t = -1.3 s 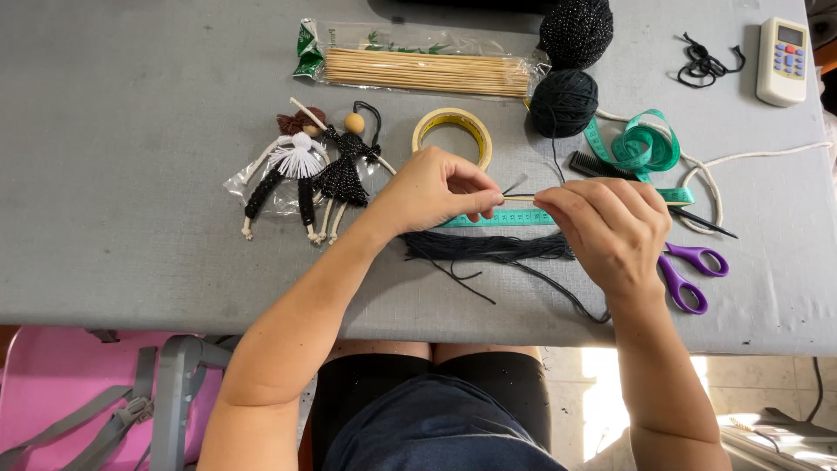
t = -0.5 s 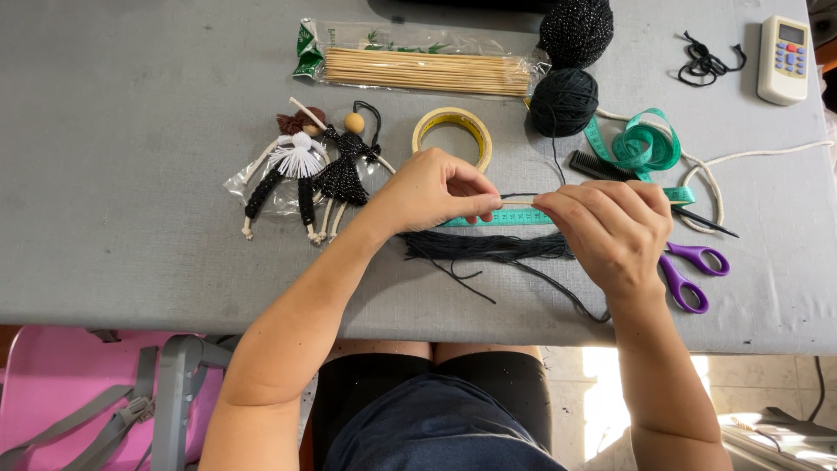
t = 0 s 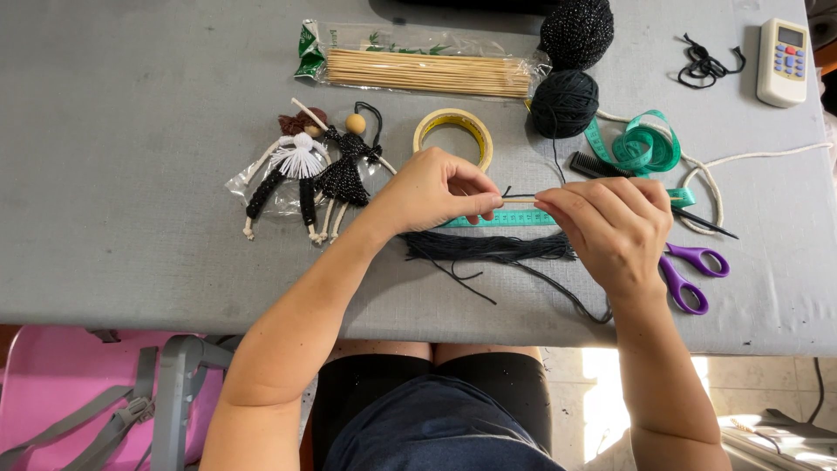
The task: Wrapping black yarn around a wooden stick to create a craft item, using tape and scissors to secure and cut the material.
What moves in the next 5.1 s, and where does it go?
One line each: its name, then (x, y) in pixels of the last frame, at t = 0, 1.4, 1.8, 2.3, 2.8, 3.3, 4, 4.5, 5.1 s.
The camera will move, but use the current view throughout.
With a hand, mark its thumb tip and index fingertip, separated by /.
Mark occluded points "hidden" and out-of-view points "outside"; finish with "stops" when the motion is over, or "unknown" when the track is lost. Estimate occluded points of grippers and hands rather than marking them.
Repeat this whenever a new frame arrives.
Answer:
wooden skewer wrapped with black yarn: (526, 200) (528, 205) (527, 201) (529, 188) (519, 170) (533, 233) (563, 212) (563, 218) (564, 195)
roll of masking tape: (452, 140) (452, 140) (452, 140) (452, 140) (451, 143) (481, 158) (493, 125) (488, 146) (488, 157)
left hand: (497, 209)/(500, 206) (502, 216)/(506, 211) (498, 210)/(502, 207) (495, 197)/(501, 192) (466, 181)/(469, 179) (478, 215)/(478, 218) (503, 196)/(506, 196) (504, 204)/(504, 211) (498, 198)/(494, 206)
right hand: (543, 192)/(545, 197) (543, 194)/(542, 197) (544, 188)/(545, 195) (547, 190)/(546, 188) (493, 159)/(483, 155) (521, 160)/(513, 131) (530, 134)/(543, 131) (544, 140)/(554, 142) (695, 284)/(684, 255)

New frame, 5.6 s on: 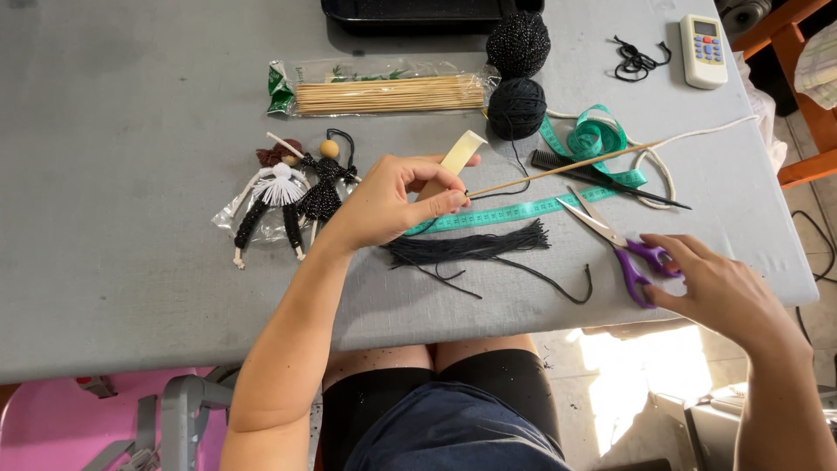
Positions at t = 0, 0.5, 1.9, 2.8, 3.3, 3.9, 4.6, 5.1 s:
wooden skewer wrapped with black yarn: (528, 179) (493, 140) (522, 197) (509, 205) (489, 231) (518, 237) (525, 246) (486, 127)
roll of masking tape: (447, 165) (443, 199) (445, 185) (437, 171) (433, 191) (438, 203) stops
purple-handled scissors: (616, 241) (633, 214) (512, 186) (533, 175) (575, 161) (554, 186) (570, 191) (561, 214)
left hand: (464, 200)/(463, 207) (445, 185)/(454, 195) (467, 211)/(465, 221) (459, 211)/(455, 216) (455, 219)/(439, 233) (481, 218)/(470, 216) (484, 224)/(480, 224) (460, 177)/(468, 183)
right hand: (644, 291)/(644, 239) (617, 261)/(659, 238) (511, 232)/(552, 194) (535, 210)/(585, 197) (561, 181)/(617, 175) (532, 208)/(598, 195) (546, 222)/(601, 185) (570, 182)/(569, 160)

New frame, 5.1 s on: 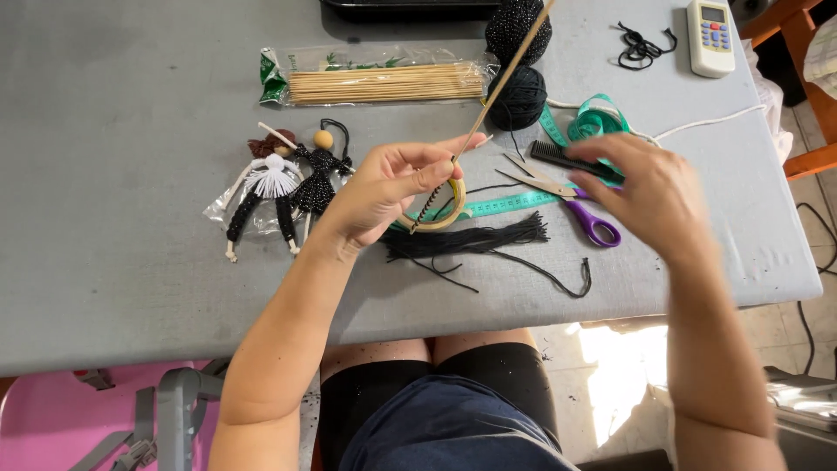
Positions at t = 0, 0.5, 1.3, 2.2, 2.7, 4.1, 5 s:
wooden skewer wrapped with black yarn: (481, 118) (479, 120) (492, 154) (490, 156) (492, 157) (487, 161) (487, 168)
left hand: (454, 170)/(463, 177) (455, 166)/(465, 174) (450, 152)/(444, 165) (434, 148)/(440, 171) (440, 149)/(444, 167) (443, 155)/(460, 157) (464, 177)/(463, 167)
right hand: (569, 175)/(569, 152) (497, 150)/(502, 155) (476, 163)/(481, 160) (465, 155)/(476, 154) (464, 159)/(470, 153) (484, 151)/(479, 163) (491, 160)/(485, 162)

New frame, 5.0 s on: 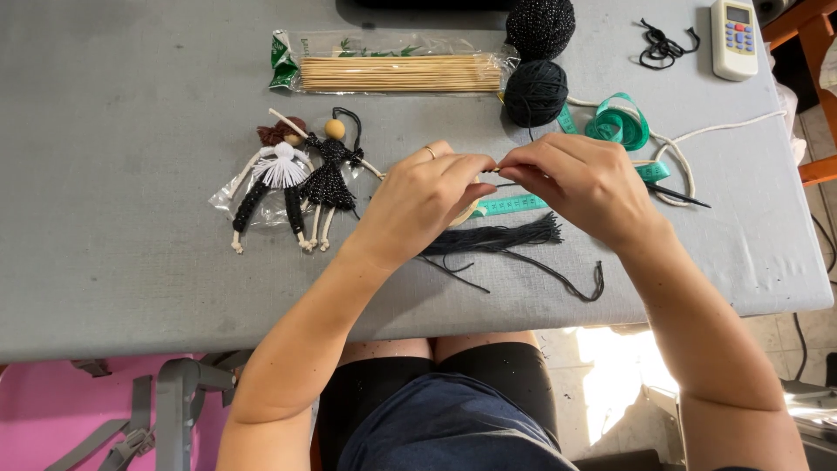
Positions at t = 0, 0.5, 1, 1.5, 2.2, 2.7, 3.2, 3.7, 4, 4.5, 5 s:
wooden skewer wrapped with black yarn: (510, 170) (506, 173) (508, 174) (497, 109) (481, 138) (470, 160) (473, 160) (464, 160) (459, 162) (482, 138) (478, 117)
roll of masking tape: (458, 203) (458, 203) (458, 203) (438, 187) (441, 165) (446, 166) (455, 164) (455, 165) (448, 164) (464, 156) (458, 151)
purple-handled scissors: (606, 234) (606, 234) (606, 234) (606, 234) (606, 234) (592, 199) (594, 198) (605, 202) (657, 218) (590, 227) (527, 187)
left hand: (486, 179)/(485, 168) (485, 169)/(487, 171) (489, 176)/(487, 174) (447, 129)/(445, 131) (436, 139)/(437, 143) (440, 164)/(434, 154) (476, 199)/(463, 172) (465, 207)/(453, 176) (456, 199)/(441, 191) (464, 167)/(442, 172) (450, 142)/(436, 164)
right hand: (514, 161)/(509, 164) (519, 163)/(513, 169) (521, 168)/(522, 168) (461, 200)/(462, 198) (477, 183)/(479, 176) (615, 221)/(612, 213) (625, 230)/(613, 207) (628, 244)/(629, 189) (681, 262)/(683, 207) (562, 253)/(592, 230) (500, 218)/(543, 199)

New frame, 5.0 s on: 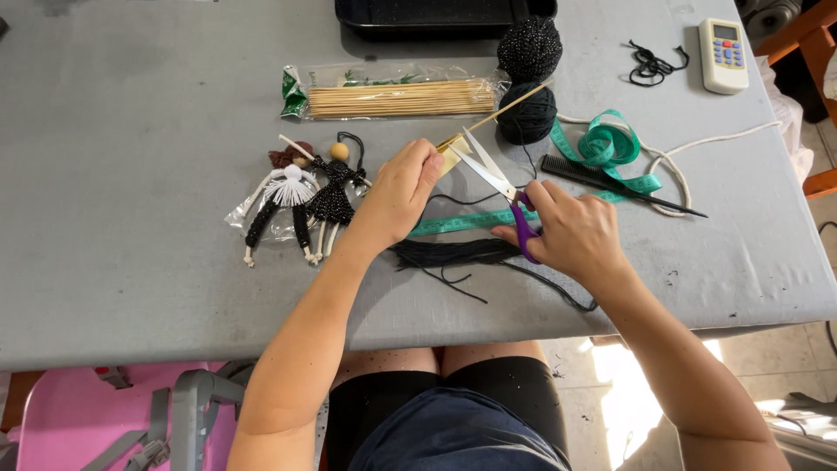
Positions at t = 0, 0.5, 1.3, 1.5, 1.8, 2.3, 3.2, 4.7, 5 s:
wooden skewer wrapped with black yarn: (466, 132) (459, 130) (456, 132) (457, 133) (458, 133) (463, 151) (460, 175) (452, 179) (452, 179)
roll of masking tape: (441, 161) (441, 158) (441, 160) (441, 161) (444, 158) (450, 157) (452, 177) (439, 171) (439, 171)
purple-handled scissors: (511, 194) (503, 186) (506, 185) (509, 185) (512, 186) (534, 180) (538, 218) (637, 238) (637, 238)
left hand: (440, 156)/(430, 177) (439, 154)/(430, 177) (440, 156)/(433, 176) (441, 156)/(434, 176) (442, 157)/(433, 176) (458, 171)/(443, 177) (480, 183)/(479, 178) (461, 166)/(501, 185) (455, 164)/(496, 187)
right hand: (494, 227)/(535, 207) (491, 220)/(531, 202) (498, 216)/(538, 201) (498, 216)/(539, 202) (502, 213)/(542, 203) (522, 205)/(563, 199) (531, 245)/(568, 213) (532, 189)/(536, 171) (497, 188)/(503, 184)

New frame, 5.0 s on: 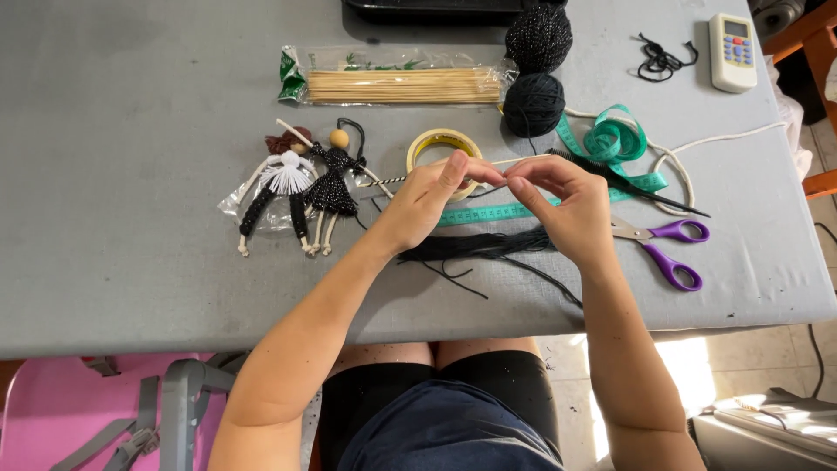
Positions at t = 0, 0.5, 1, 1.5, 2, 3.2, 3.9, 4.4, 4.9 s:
wooden skewer wrapped with black yarn: (471, 167) (471, 167) (471, 167) (471, 167) (471, 167) (502, 153) (502, 153) (500, 158) (491, 160)
short strand of black yarn: (446, 273) (448, 274) (504, 223) (497, 218) (504, 213) (476, 201) stops
small strip of masking tape: (505, 181) (471, 240) (566, 143) (519, 107) (527, 89) (495, 111) (497, 123) (490, 133) hidden
left hand: (464, 154)/(504, 180) (428, 124)/(441, 105) (498, 196)/(504, 182) (480, 176)/(485, 163) (482, 163)/(478, 154) (459, 167)/(460, 166) (467, 175)/(464, 168) (466, 169)/(463, 171) (464, 171)/(461, 176)
right hand: (505, 180)/(511, 177) (477, 270)/(477, 241) (533, 191)/(575, 146) (491, 169)/(529, 117) (483, 168)/(534, 98) (477, 167)/(502, 121) (486, 167)/(505, 131) (488, 165)/(499, 136) (482, 180)/(484, 177)

